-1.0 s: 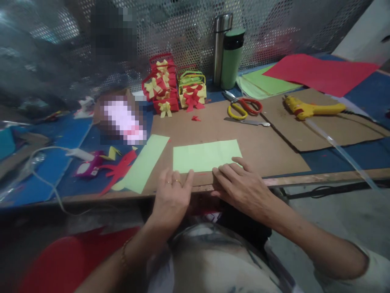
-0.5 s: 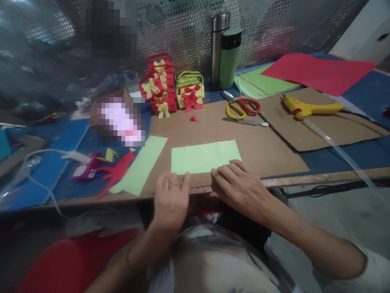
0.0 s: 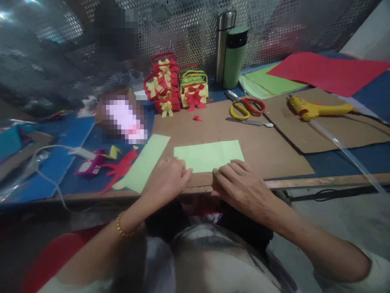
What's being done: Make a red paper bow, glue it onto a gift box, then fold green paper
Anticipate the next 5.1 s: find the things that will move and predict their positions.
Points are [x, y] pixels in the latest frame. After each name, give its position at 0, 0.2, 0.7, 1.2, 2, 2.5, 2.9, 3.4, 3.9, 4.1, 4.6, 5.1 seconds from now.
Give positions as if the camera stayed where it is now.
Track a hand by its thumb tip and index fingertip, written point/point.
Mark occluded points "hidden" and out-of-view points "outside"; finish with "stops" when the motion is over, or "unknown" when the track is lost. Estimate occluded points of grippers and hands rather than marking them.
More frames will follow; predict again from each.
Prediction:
left hand: [187, 169]/[181, 178] [186, 170]/[181, 179] [180, 171]/[177, 178] [167, 172]/[164, 179] [192, 169]/[186, 176] [199, 169]/[190, 174] [199, 169]/[193, 170] [198, 170]/[192, 169] [196, 168]/[191, 169] stops
right hand: [211, 187]/[216, 182] [211, 187]/[216, 184] [213, 187]/[217, 183] [212, 188]/[216, 182] [213, 188]/[215, 180] [215, 169]/[223, 176] [207, 169]/[220, 176] [210, 170]/[219, 179] [208, 168]/[226, 178] [210, 169]/[225, 176] [224, 172]/[229, 178] [234, 170]/[242, 178]

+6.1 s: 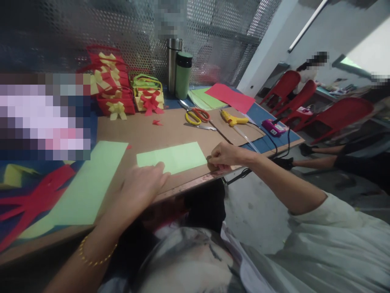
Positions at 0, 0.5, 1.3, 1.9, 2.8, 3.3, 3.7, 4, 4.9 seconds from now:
left hand: [164, 174]/[159, 178] [163, 174]/[158, 177] [193, 178]/[192, 170] [192, 180]/[193, 169] [190, 190]/[191, 169] [193, 190]/[190, 167] [196, 190]/[193, 168] stops
right hand: [211, 164]/[219, 168] [205, 168]/[203, 168] [208, 168]/[209, 173] [210, 164]/[208, 169] [195, 156]/[197, 159] [193, 158]/[195, 160] [194, 157]/[196, 160] [196, 157]/[197, 158] [195, 156]/[200, 158]

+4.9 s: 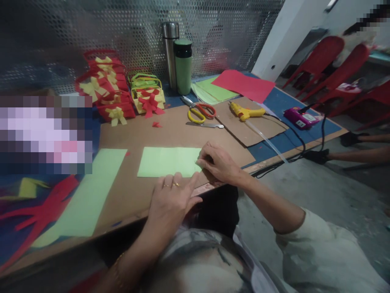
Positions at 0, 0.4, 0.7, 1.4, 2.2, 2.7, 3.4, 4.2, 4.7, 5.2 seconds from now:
left hand: [198, 196]/[196, 174] [205, 197]/[197, 174] [207, 193]/[199, 169] [208, 193]/[200, 169] [207, 192]/[202, 169] [206, 192]/[203, 171] [200, 193]/[200, 175] stops
right hand: [197, 160]/[203, 163] [197, 161]/[201, 162] [196, 161]/[201, 162] [207, 171]/[203, 165] [209, 169]/[204, 163] [211, 168]/[207, 165] [211, 168]/[207, 166] [202, 167]/[207, 168] [209, 162]/[213, 164] [202, 164]/[206, 166]

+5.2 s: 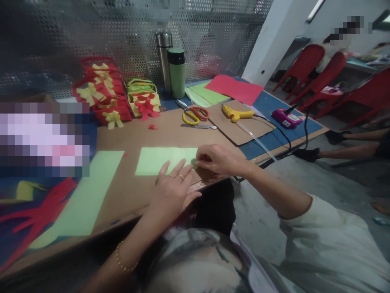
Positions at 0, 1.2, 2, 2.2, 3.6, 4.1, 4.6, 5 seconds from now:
left hand: [198, 191]/[196, 177] [183, 174]/[185, 176] [185, 176]/[190, 179] [185, 178]/[188, 185] [190, 178]/[193, 175] [187, 178]/[193, 171] [187, 181]/[198, 171] [187, 181]/[197, 171]
right hand: [197, 163]/[200, 165] [194, 162]/[195, 164] [194, 163]/[196, 164] [195, 162]/[196, 164] [195, 162]/[194, 163] [203, 160]/[201, 161] [200, 165]/[202, 166] [206, 157]/[209, 159]

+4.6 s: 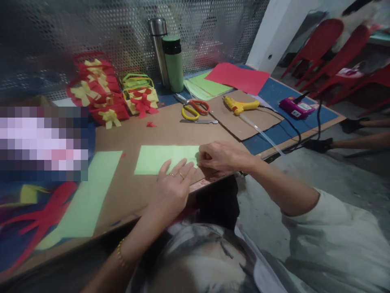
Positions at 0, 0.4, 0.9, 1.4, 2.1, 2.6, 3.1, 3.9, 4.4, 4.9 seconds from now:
left hand: [187, 180]/[198, 169] [187, 180]/[198, 170] [189, 168]/[192, 170] [192, 165]/[187, 174] [192, 174]/[195, 172] [187, 179]/[193, 176] [203, 187]/[198, 167] [196, 191]/[192, 171] [197, 193]/[191, 172] [191, 188]/[188, 168]
right hand: [200, 163]/[203, 164] [206, 154]/[210, 157] [203, 156]/[206, 157] [203, 155]/[205, 157] [203, 156]/[204, 158] [202, 157]/[204, 157] [202, 157]/[204, 158] [199, 155]/[200, 159] [192, 178]/[195, 156] [186, 198]/[180, 166]

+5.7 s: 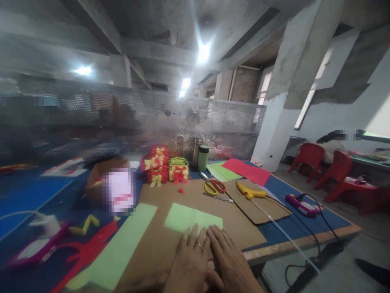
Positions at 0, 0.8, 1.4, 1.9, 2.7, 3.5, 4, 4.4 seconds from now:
folded light green paper rectangle: [193, 221] [200, 224] [196, 227] [202, 227] [190, 225] [198, 232] [201, 227] [202, 225]
left hand: [215, 270]/[213, 233] [185, 248]/[176, 227] [190, 262]/[177, 249] [189, 273]/[186, 252] [186, 267]/[189, 250] [188, 263]/[192, 260] [188, 249]/[190, 256] [187, 244]/[188, 253]
right hand: [206, 267]/[207, 230] [209, 271]/[210, 233] [213, 250]/[210, 229] [212, 246]/[209, 227] outside/[192, 244] [200, 264]/[198, 254] [202, 263]/[199, 252] [204, 262]/[200, 255]

